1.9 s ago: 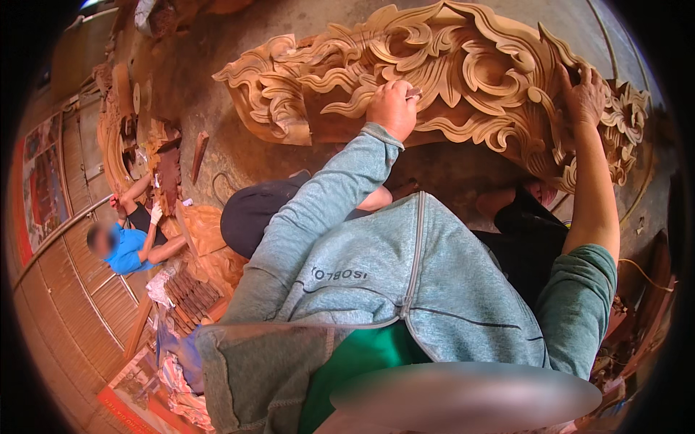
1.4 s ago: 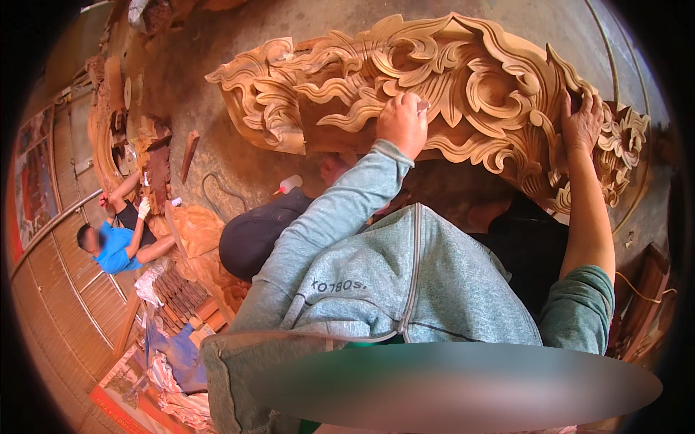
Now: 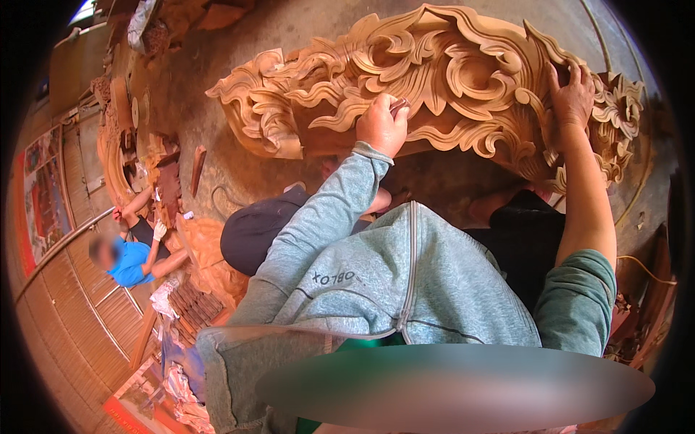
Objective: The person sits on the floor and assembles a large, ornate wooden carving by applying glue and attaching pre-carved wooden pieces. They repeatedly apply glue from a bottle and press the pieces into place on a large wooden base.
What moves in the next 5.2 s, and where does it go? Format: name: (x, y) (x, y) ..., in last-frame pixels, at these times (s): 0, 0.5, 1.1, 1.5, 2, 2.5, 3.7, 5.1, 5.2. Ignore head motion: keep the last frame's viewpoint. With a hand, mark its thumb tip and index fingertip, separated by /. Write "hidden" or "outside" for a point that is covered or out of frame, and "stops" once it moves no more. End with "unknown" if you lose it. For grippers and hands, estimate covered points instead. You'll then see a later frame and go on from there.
folded reddish-brown sandpaper: (399, 105) (422, 82) (413, 82) (421, 76) (417, 87) (417, 83) (407, 90) (409, 77) (404, 87)
left hand: (406, 107)/(397, 102) (426, 88)/(416, 83) (421, 83)/(409, 80) (423, 83)/(412, 78) (419, 91)/(411, 85) (420, 91)/(409, 85) (410, 92)/(405, 86) (408, 87)/(402, 79) (403, 95)/(398, 86)

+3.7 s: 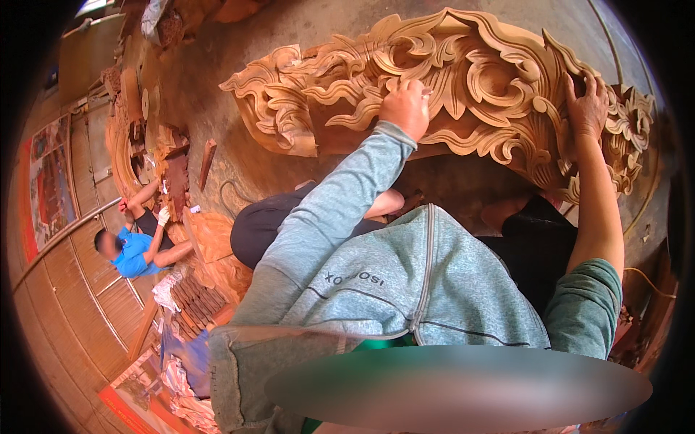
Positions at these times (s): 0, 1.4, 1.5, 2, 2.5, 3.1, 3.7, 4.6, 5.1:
folded reddish-brown sandpaper: (426, 91) (427, 79) (422, 88) (422, 90) (451, 72) (381, 98) (372, 73) (328, 44) (338, 37)
left hand: (428, 93)/(423, 87) (426, 88)/(420, 80) (420, 96)/(416, 87) (424, 95)/(417, 88) (454, 81)/(443, 72) (386, 104)/(383, 92) (377, 76)/(373, 63) (334, 41)/(328, 37) (346, 35)/(335, 26)

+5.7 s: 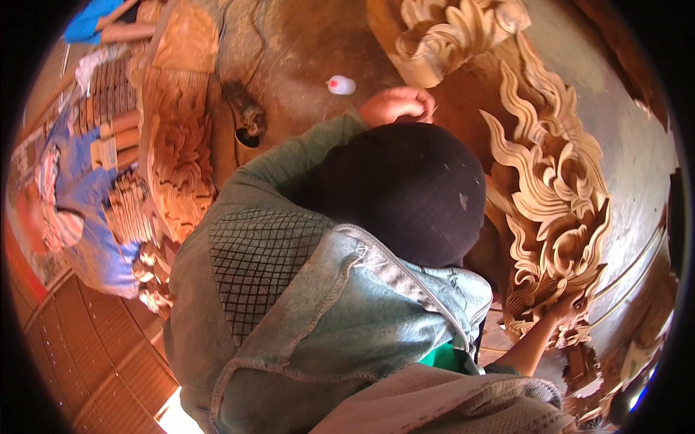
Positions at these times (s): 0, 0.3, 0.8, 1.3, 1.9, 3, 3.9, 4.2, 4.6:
folded reddish-brown sandpaper: (414, 117) hidden hidden hidden (515, 32) (448, 19) stops
white glue bottle with red nozzle: (341, 85) (341, 85) (355, 78) (512, 146) (568, 235) (576, 229) (577, 230) (576, 230) (570, 231)
left hand: (428, 111)/(437, 114) (377, 109)/(351, 103) (356, 78)/(340, 66) (486, 141)/(515, 115) (521, 45)/(526, 21) (491, 48)/(492, 45) (493, 49)/(497, 44) stops
right hand: (581, 295)/(585, 304) (583, 303)/(587, 308) (576, 302)/(583, 308) (517, 192)/(560, 183) (548, 227)/(561, 228) (561, 228)/(582, 236) (562, 230)/(582, 238) (561, 232)/(578, 238) (558, 235)/(573, 240)

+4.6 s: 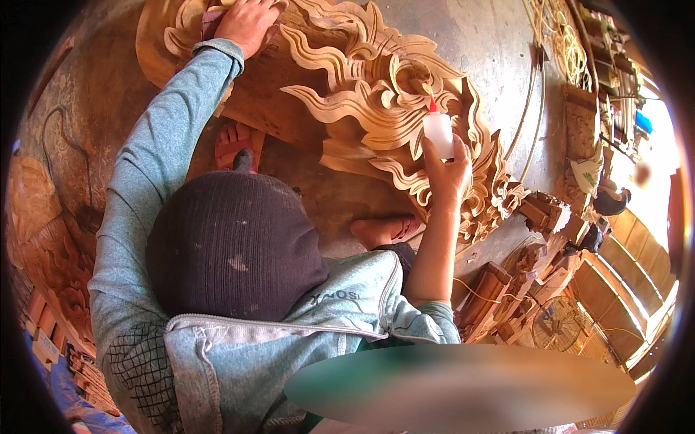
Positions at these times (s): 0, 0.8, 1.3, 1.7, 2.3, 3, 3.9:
folded reddish-brown sandpaper: (213, 21) (241, 25) (253, 99) (266, 113) (290, 65) hidden (417, 382)
white glue bottle with red nozzle: (438, 132) (457, 177) (343, 202) (345, 198) (344, 192) stops
left hand: (269, 20)/(272, 11) (267, 11)/outside (258, 35)/(274, 51) (276, 78)/(286, 59) (348, 6)/outside (328, 210)/(348, 205) (415, 383)/(425, 381)
right hand: (428, 140)/(448, 134) (435, 182)/(447, 165) (333, 210)/(338, 188) (346, 208)/(348, 187) (486, 271)/(492, 258) (454, 293)/(457, 287) (466, 220)/(468, 209)

